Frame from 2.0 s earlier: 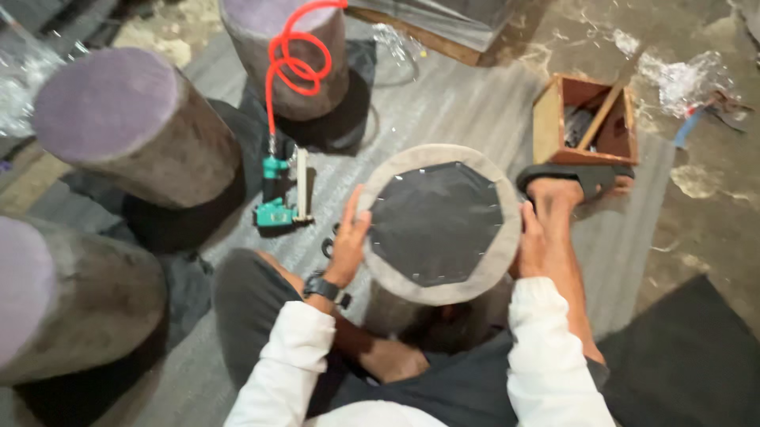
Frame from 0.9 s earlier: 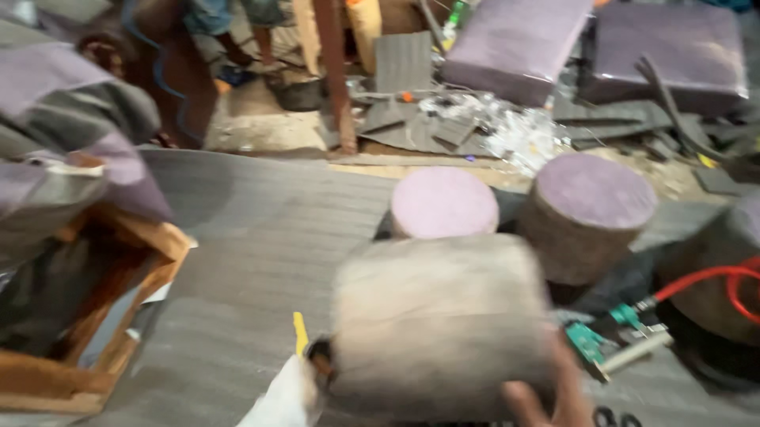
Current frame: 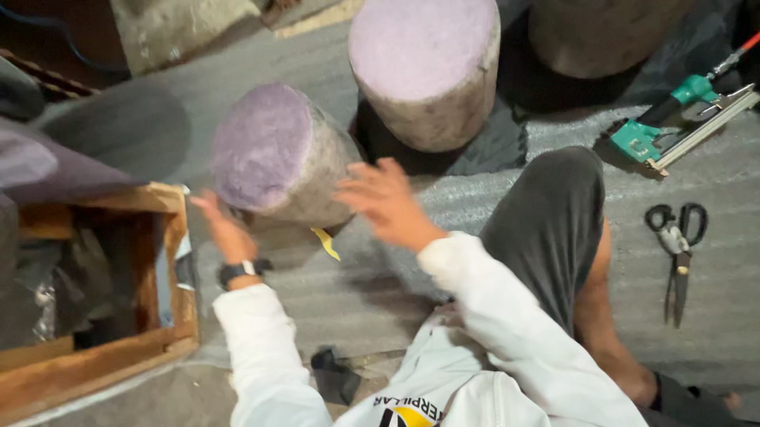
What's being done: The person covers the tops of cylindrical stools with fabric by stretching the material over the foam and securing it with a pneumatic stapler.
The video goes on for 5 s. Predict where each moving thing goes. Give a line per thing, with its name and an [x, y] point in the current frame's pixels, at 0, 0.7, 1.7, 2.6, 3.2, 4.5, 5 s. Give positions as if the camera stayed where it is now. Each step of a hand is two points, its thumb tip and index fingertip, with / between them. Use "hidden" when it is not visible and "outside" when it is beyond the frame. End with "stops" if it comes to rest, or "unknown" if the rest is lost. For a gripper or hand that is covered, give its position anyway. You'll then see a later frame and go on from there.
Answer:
cylindrical stool with purple top and black base cover: [285, 154] [218, 173] [246, 182] [262, 224] [262, 224] hidden hidden
cylindrical stool with purple top and gathered grey base: [425, 66] [425, 66] [425, 66] [425, 66] [399, 139] outside outside
black fabric sheet: [457, 148] [457, 148] [457, 148] [457, 148] [457, 148] [457, 148] [412, 169]
black-handled scissors: [678, 251] [678, 251] [678, 251] [678, 251] [678, 251] [678, 251] [729, 299]
left hand: [194, 203]/[212, 190] [169, 172]/[128, 156] [184, 223]/[150, 191] [341, 176]/[338, 166] [330, 166]/[293, 141] [679, 291]/[689, 264] [427, 222]/[417, 199]
right hand: [373, 211]/[346, 198] [429, 236]/[425, 224] [424, 240]/[422, 225] [513, 262]/[509, 247] [591, 254]/[596, 239] outside [629, 336]/[656, 336]

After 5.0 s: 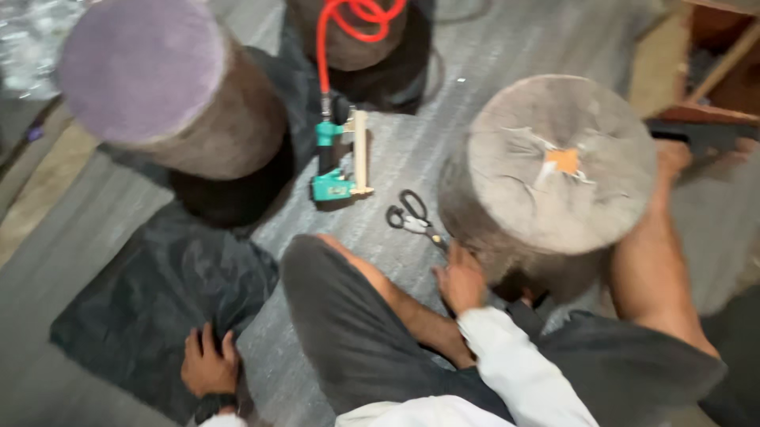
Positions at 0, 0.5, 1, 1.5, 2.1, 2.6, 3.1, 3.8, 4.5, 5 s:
black fabric sheet: [164, 302] [200, 258] outside hidden outside [740, 161] [607, 217] [584, 202] [556, 187] [600, 190]
black-handled scissors: [423, 227] [454, 250] stops
left hand: [233, 325]/[204, 316] [213, 290]/[210, 282] [275, 315]/[267, 296] [563, 73]/[633, 28] [526, 98]/[523, 94] [620, 70]/[612, 62] [479, 233]/[518, 218] [426, 228]/[447, 226] [398, 194]/[388, 155] [402, 188]/[414, 161]
right hand: [440, 262]/[452, 246] [392, 213]/[410, 180] [326, 260]/[339, 188] outside outside [692, 198]/[747, 160] [621, 230]/[648, 198] [634, 283]/[630, 264] [641, 266]/[644, 229] [664, 269]/[680, 248]

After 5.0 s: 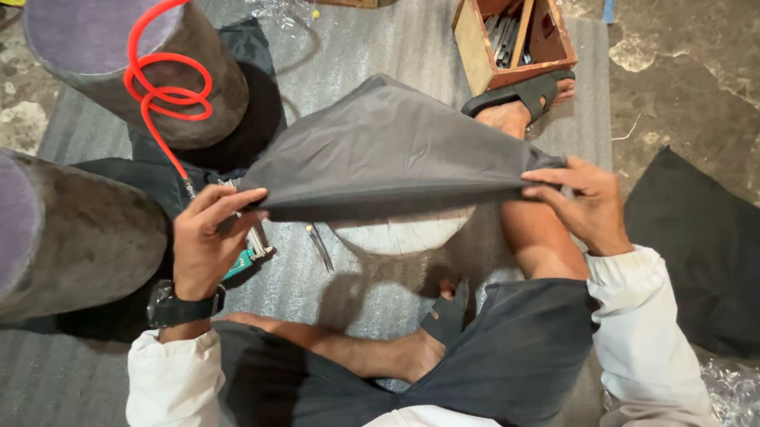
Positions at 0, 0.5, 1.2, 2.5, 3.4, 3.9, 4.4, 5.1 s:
black fabric sheet: [389, 154] [396, 149] [394, 156] [389, 161] [414, 170] [431, 170] [434, 171] [429, 168]
teal pneumatic stapler with red hose: [243, 249] [243, 249] [243, 249] [243, 249] [232, 242] [388, 243] [471, 201] [304, 262]
left hand: [264, 218]/[258, 191] [276, 218]/[281, 215] [369, 233]/[375, 201] [334, 244]/[353, 229] [218, 247]/[242, 233] [316, 271]/[337, 229] [399, 259]/[367, 228] [248, 285]/[269, 265]
right hand: [527, 193]/[528, 169] [524, 204]/[517, 196] [450, 229]/[435, 208] [448, 252]/[426, 222] [451, 265]/[432, 237] [452, 277]/[434, 236] [448, 274]/[430, 237] [448, 300]/[437, 283]

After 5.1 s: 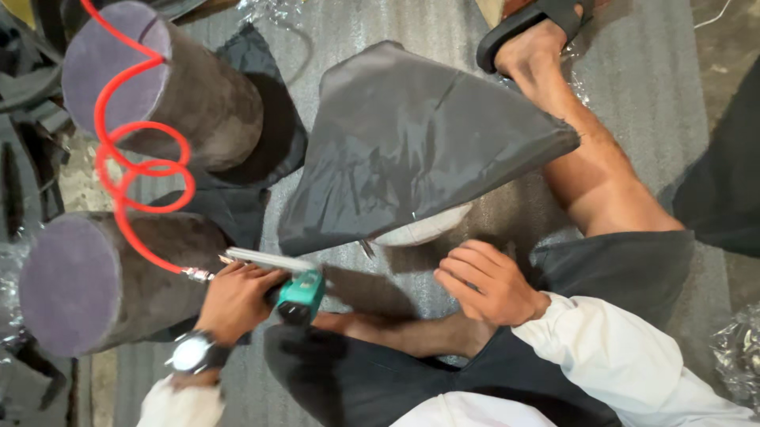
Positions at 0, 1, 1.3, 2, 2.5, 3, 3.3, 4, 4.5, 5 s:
cylindrical stool with purple top and gathered grey base: [422, 228] [341, 159] [376, 163] [346, 283] stops
black fabric sheet: [410, 145] [375, 172] [396, 176] [389, 187] [359, 181] [366, 188] [361, 191] [367, 182] [361, 184] [369, 186]
teal pneumatic stapler with red hose: [275, 287] [244, 264] [233, 256] stops
left hand: [269, 294]/[284, 272] [310, 129]/[311, 117] [260, 216]/[254, 197] [281, 268]/[282, 245] [265, 278]/[240, 236] [284, 299]/[244, 265] [304, 284]/[300, 262] [307, 282]/[311, 269] [335, 291]/[342, 257] [359, 294]/[357, 268]
right hand: [458, 284]/[439, 270] [497, 244]/[494, 233] [525, 178]/[516, 175] [569, 184]/[534, 170] [547, 180]/[532, 134] [552, 220]/[539, 188] [450, 246]/[422, 226] [431, 279]/[389, 250] [416, 288]/[382, 256] [419, 282]/[389, 261]

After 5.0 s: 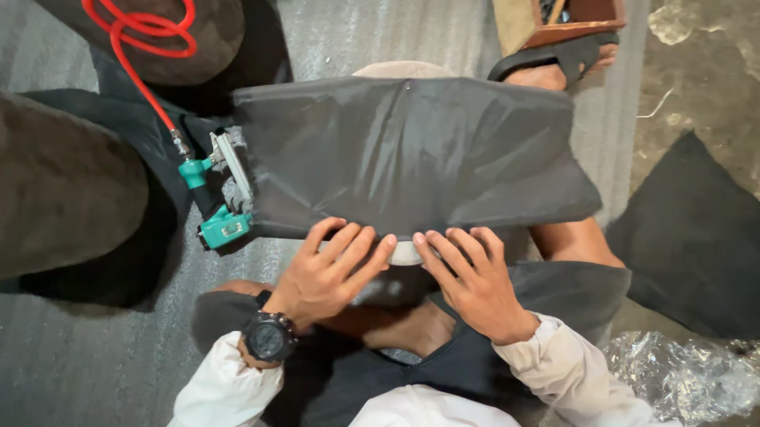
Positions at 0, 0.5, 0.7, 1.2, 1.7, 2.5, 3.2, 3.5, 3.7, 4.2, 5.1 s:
black fabric sheet: [411, 157] [416, 153] [413, 157] [413, 161] [416, 159] [444, 156] [472, 166] [475, 161] [466, 168] [439, 169] [436, 169]
teal pneumatic stapler with red hose: [217, 193] [217, 193] [217, 193] [217, 193] [217, 193] [217, 193] [172, 266] [342, 280] [258, 222] [392, 242] [376, 269]
left hand: [380, 263]/[390, 236] [397, 269]/[392, 233] [394, 252]/[393, 225] [378, 253]/[387, 238] [374, 264]/[393, 235] [248, 228]/[253, 207] [141, 273]/[191, 214] [321, 293]/[376, 209] [380, 256]/[417, 180] [389, 257]/[392, 225] [369, 282]/[379, 242]
right hand: [435, 263]/[418, 236] [442, 263]/[426, 238] [444, 250]/[434, 227] [448, 246]/[436, 230] [449, 261]/[434, 233] [449, 268]/[425, 247] [457, 263]/[437, 246] [433, 274]/[418, 255] [431, 276]/[414, 259] [412, 282]/[406, 269] [414, 278]/[408, 270]

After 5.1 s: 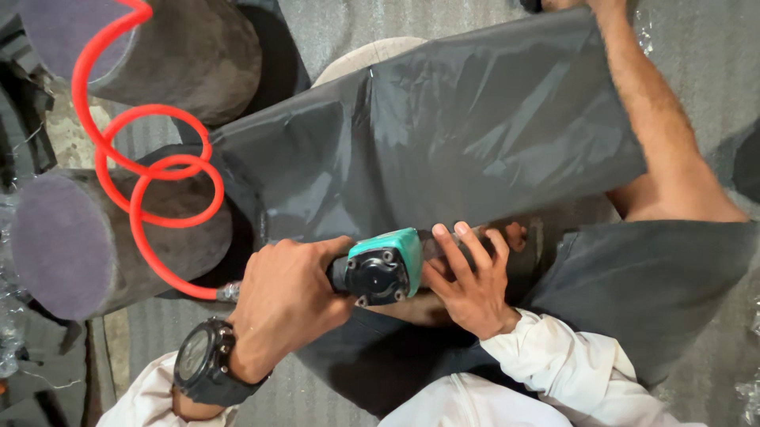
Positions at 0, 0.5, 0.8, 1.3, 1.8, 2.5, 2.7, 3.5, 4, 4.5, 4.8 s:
cylindrical stool with purple top and gathered grey base: [366, 57] [366, 57] [401, 199] [401, 154] [399, 183] stops
black fabric sheet: [427, 140] [369, 165] [396, 187] [380, 158] [381, 164] [400, 87] [400, 87] [400, 87] [400, 87] [398, 71] [389, 79]
teal pneumatic stapler with red hose: [362, 270] [267, 251] [262, 217] stops
black-handled scissors: hidden hidden hidden [237, 275] [237, 275] [292, 220] [316, 214] [458, 370] [520, 396] [479, 300] [539, 262]
left hand: [348, 289]/[359, 244] [269, 260]/[275, 243] [275, 278]/[270, 254] [287, 148]/[276, 104] [342, 232]/[339, 226] [318, 194]/[316, 163] [313, 203]/[324, 176] [448, 325]/[437, 301] [443, 315]/[471, 307] [463, 316]/[464, 300] [506, 266]/[503, 243]
right hand: [432, 263]/[421, 257] [525, 112]/[524, 80] [411, 53]/[418, 74] [520, 180]/[512, 149] [492, 215]/[496, 195] [606, 91]/[591, 89] [560, 166]/[550, 164] [504, 229]/[482, 250] [588, 226]/[529, 282] [536, 142]/[529, 144] [531, 147]/[528, 150]

